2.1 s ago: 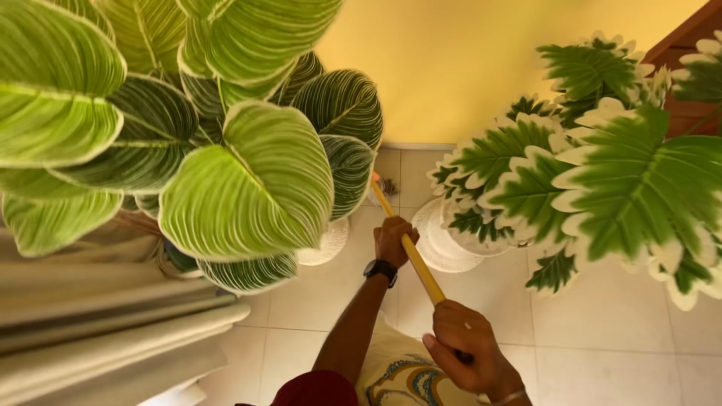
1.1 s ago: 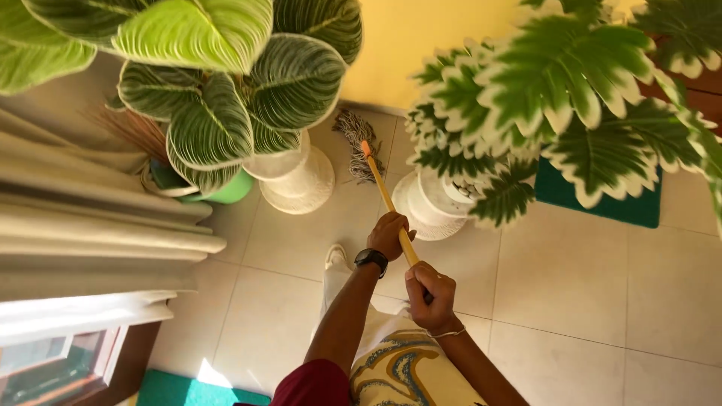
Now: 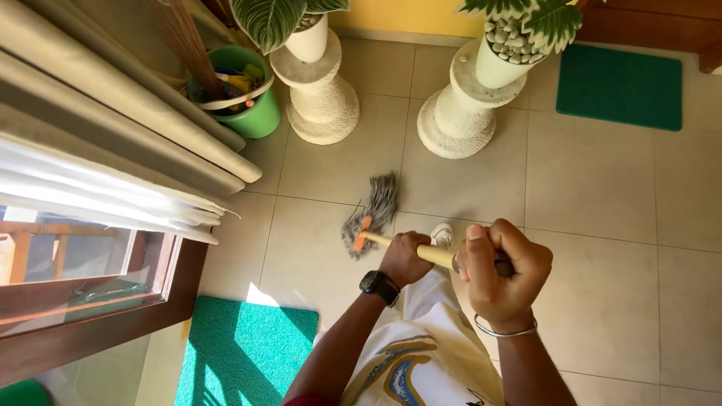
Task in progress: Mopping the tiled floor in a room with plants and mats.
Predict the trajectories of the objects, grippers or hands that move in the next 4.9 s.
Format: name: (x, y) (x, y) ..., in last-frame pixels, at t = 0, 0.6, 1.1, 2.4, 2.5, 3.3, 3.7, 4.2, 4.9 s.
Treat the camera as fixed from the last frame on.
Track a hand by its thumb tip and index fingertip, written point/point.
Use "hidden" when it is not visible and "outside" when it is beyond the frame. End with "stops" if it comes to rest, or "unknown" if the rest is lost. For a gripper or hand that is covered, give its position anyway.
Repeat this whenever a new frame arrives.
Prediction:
string mop with wooden handle: (381, 240) (284, 277) (341, 323) outside outside outside (328, 386) (361, 387) outside
left hand: (432, 252)/(423, 255) (328, 272)/(327, 285) (373, 323)/(367, 332) outside outside outside (361, 374)/(359, 365) (402, 381)/(401, 373) outside
right hand: (472, 224)/(477, 278) (332, 322)/(355, 330) outside outside outside outside outside outside outside

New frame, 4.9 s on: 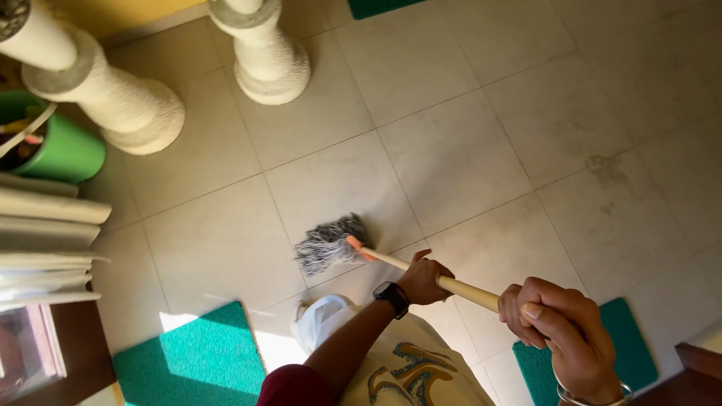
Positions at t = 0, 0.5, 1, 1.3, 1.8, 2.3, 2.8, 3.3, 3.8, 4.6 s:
string mop with wooden handle: (395, 262) (460, 185) (461, 122) (500, 125) (608, 154) (615, 101) (468, 57) (428, 58) (465, 73) (501, 96)
left hand: (450, 292)/(451, 291) (472, 213)/(461, 225) (462, 162)/(459, 166) (502, 180)/(507, 174) (619, 199)/(613, 191) (588, 149)/(580, 149) (461, 107)/(459, 105) (443, 88)/(440, 93) (465, 71)/(460, 76) (493, 105)/(492, 113)
right hand: (531, 308)/(532, 337) (440, 265)/(453, 274) (521, 188)/(539, 197) (674, 149)/(660, 154) outside outside (562, 104)/(592, 102) outside/(558, 11) outside outside

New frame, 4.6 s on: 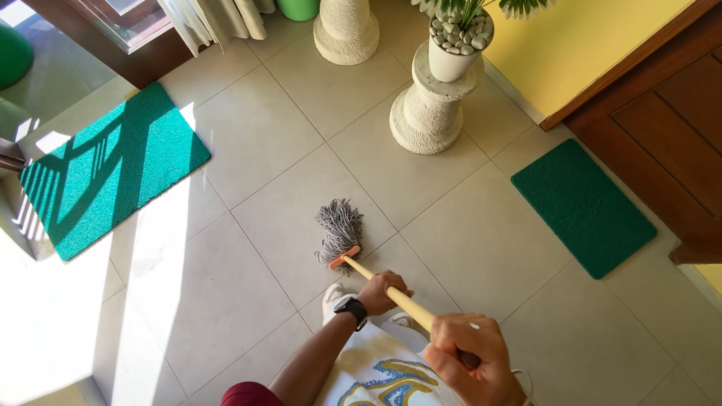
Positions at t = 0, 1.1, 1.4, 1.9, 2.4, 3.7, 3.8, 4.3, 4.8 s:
string mop with wooden handle: (364, 272) (225, 150) (224, 132) (225, 87) (226, 83) (175, 26) (185, 27) (309, 100) (340, 127)
left hand: (410, 296)/(402, 297) (280, 193)/(277, 199) (280, 184)/(281, 185) (274, 138)/(270, 132) (261, 126)/(258, 131) (236, 84)/(233, 83) (247, 87)/(245, 86) (340, 167)/(343, 163) (343, 190)/(341, 190)
right hand: (426, 354)/(452, 368) (202, 217)/(224, 223) (204, 199)/(231, 205) (217, 119)/(232, 126) (192, 125)/(217, 131) (153, 27)/(156, 29) (166, 30)/(169, 31) (301, 107)/(299, 120) (289, 91)/(285, 98)

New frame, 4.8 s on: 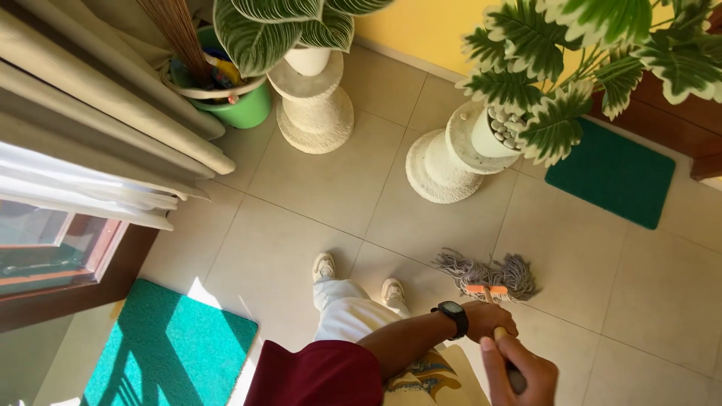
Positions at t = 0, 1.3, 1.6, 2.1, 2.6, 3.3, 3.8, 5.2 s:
string mop with wooden handle: (490, 300) (194, 213) (208, 280) (281, 326) (428, 375) outside (327, 386) (663, 385)
left hand: (499, 340)/(499, 342) (273, 232)/(272, 235) (275, 274)/(271, 281) (338, 323)/(330, 326) outside outside outside outside
right hand: (486, 348)/(485, 357) (245, 241)/(264, 255) (288, 286)/(288, 290) (385, 387)/(388, 394) outside outside outside outside

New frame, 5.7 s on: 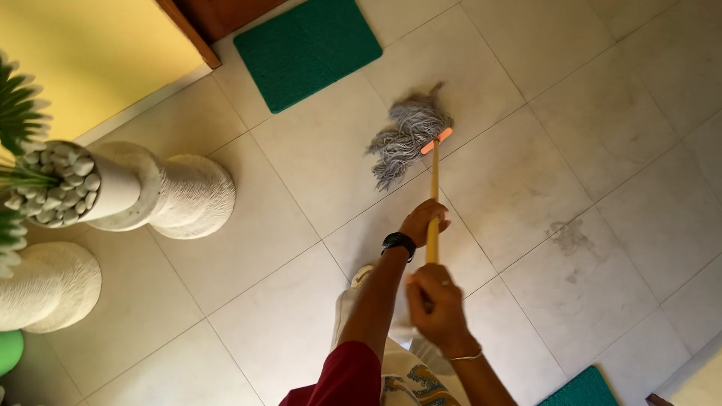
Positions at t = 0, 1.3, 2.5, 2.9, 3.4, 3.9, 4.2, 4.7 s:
string mop with wooden handle: (434, 192) (453, 148) outside outside (675, 27) outside outside (669, 165)
left hand: (447, 223)/(442, 220) (461, 175)/(463, 175) outside (552, 40)/(557, 25) (656, 77)/(650, 75) (699, 129)/(703, 131) outside/(712, 132) (634, 182)/(627, 184)
right hand: (410, 283)/(409, 282) (601, 128)/(612, 139) outside outside outside outside outside outside

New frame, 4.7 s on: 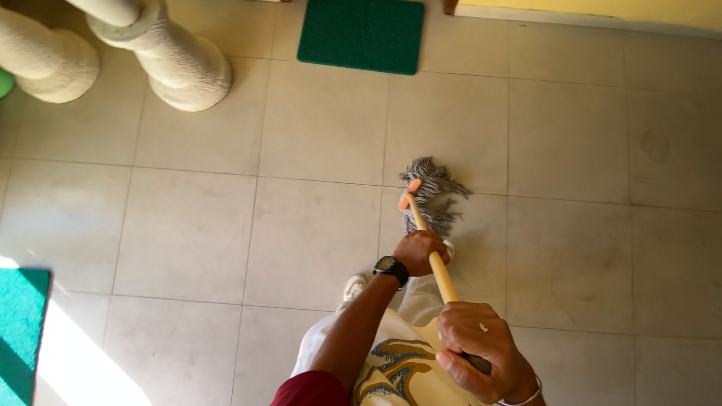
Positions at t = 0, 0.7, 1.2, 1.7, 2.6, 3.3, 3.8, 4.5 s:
string mop with wooden handle: (421, 223) (260, 266) (348, 263) (555, 308) (445, 323) (272, 324) (299, 335) (515, 354)
left hand: (443, 258)/(439, 257) (309, 278)/(309, 281) (388, 291)/(389, 286) (553, 347)/(546, 344) (480, 360)/(474, 354) (324, 328)/(321, 331) (353, 344)/(352, 343) (533, 403)/(529, 397)
right hand: (439, 362)/(458, 363) (344, 327)/(357, 331) (470, 362)/(480, 377) outside outside outside outside outside

